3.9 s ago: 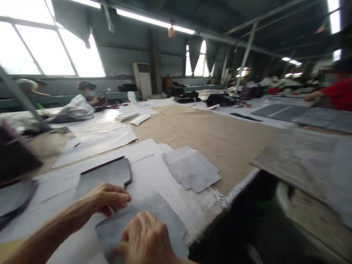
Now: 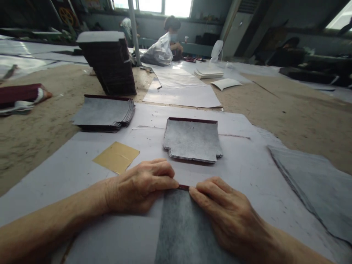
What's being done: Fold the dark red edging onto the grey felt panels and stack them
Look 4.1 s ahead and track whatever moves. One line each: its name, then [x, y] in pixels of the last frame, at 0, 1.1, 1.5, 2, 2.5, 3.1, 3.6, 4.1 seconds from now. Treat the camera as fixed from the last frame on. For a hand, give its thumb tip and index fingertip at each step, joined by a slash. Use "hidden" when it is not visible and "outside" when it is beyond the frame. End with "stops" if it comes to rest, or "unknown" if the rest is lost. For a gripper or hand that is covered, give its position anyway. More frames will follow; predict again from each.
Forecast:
grey felt panel with dark red edging: [195, 231] [193, 229] [204, 241] [203, 237] [223, 206] [198, 139] [193, 143] [197, 141]
left hand: [162, 186]/[181, 192] [150, 217]/[170, 213] [156, 207]/[173, 208] [194, 198]/[186, 205] [180, 186]/[179, 189] [178, 116]/[179, 117] unknown
right hand: [205, 201]/[187, 197] [200, 193]/[169, 184] [205, 192]/[203, 190] [215, 203]/[210, 206] [258, 194]/[266, 208] [216, 119]/[212, 122] [214, 126]/[213, 124] [337, 212]/[341, 205]

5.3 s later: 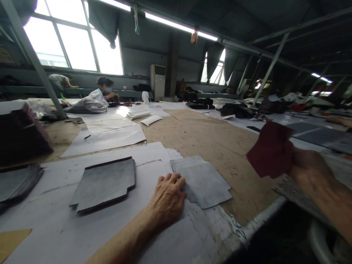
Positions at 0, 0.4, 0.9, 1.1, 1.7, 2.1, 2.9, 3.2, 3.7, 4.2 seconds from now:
grey felt panel with dark red edging: [271, 150] [154, 242] outside outside outside outside outside outside outside outside
left hand: [185, 193]/[188, 185] [146, 185]/[148, 197] [99, 233]/[113, 222] [101, 229]/[112, 222] [87, 239]/[108, 235] [90, 240]/[109, 237] [90, 241]/[108, 237] [88, 241]/[108, 234] [70, 246]/[90, 236] [68, 251]/[89, 238]
right hand: [274, 130]/[255, 141] [154, 226]/[154, 241] [126, 229]/[117, 223] [139, 219]/[132, 212] [140, 220]/[131, 223] [143, 221]/[133, 224] [148, 206]/[138, 211] [117, 232]/[107, 233] [114, 234]/[98, 232] [100, 237]/[90, 242]

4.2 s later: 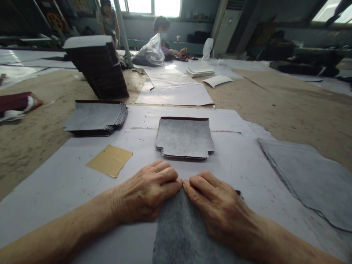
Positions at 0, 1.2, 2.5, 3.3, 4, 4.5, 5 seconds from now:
grey felt panel with dark red edging: [195, 227] [192, 222] [204, 204] [190, 140] [185, 138] stops
grey felt panel with dark red edging: [311, 180] [311, 180] [311, 180] [311, 180] [311, 180] [308, 179] [320, 181]
left hand: [170, 190]/[184, 188] [166, 224]/[182, 218] [167, 180]/[164, 183] [171, 116]/[171, 116] unknown
right hand: [199, 195]/[184, 192] [193, 193]/[166, 183] [237, 180]/[243, 196] [201, 116]/[203, 118] [245, 143]/[242, 135] [310, 183]/[313, 189] outside

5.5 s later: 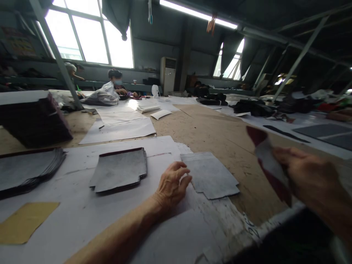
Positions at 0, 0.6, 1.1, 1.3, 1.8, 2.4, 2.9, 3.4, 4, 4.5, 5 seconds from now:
grey felt panel with dark red edging: [271, 164] [123, 248] [123, 249] [121, 249] [120, 249] [119, 247] [111, 248] [107, 249] [106, 237] [105, 238] [112, 245]
left hand: [189, 176]/[190, 176] [115, 218]/[122, 210] [114, 212]/[126, 207] [110, 208]/[126, 209] [112, 216]/[126, 212] [111, 214]/[125, 214] [96, 211]/[114, 209] [94, 218]/[109, 214] [76, 255]/[98, 237] [75, 256]/[93, 246] [68, 259]/[97, 241]
right hand: [255, 156]/[247, 165] [98, 260]/outside [147, 205]/[142, 199] [149, 201]/[142, 204] [148, 207]/[142, 206] [161, 192]/[156, 194] [131, 208]/[124, 211] [121, 214]/[115, 214] [117, 213]/[97, 209] [118, 220]/[95, 210] [135, 199]/[126, 198]

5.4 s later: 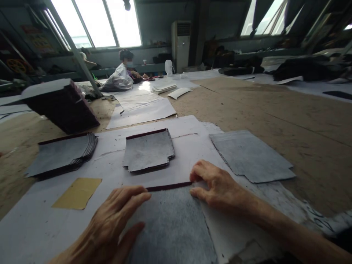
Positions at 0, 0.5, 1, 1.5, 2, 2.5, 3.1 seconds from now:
left hand: [140, 217]/[152, 197] [180, 186]/[184, 182] [182, 188]/[191, 185] [184, 189]/[188, 192] [181, 182]/[186, 183] [185, 178]/[187, 188] [185, 183]/[188, 189]
right hand: [197, 190]/[194, 183] [198, 189]/[187, 174] [195, 187]/[189, 169] [196, 189]/[189, 174] [197, 186]/[192, 173] [198, 183]/[195, 172] [199, 183]/[196, 172]

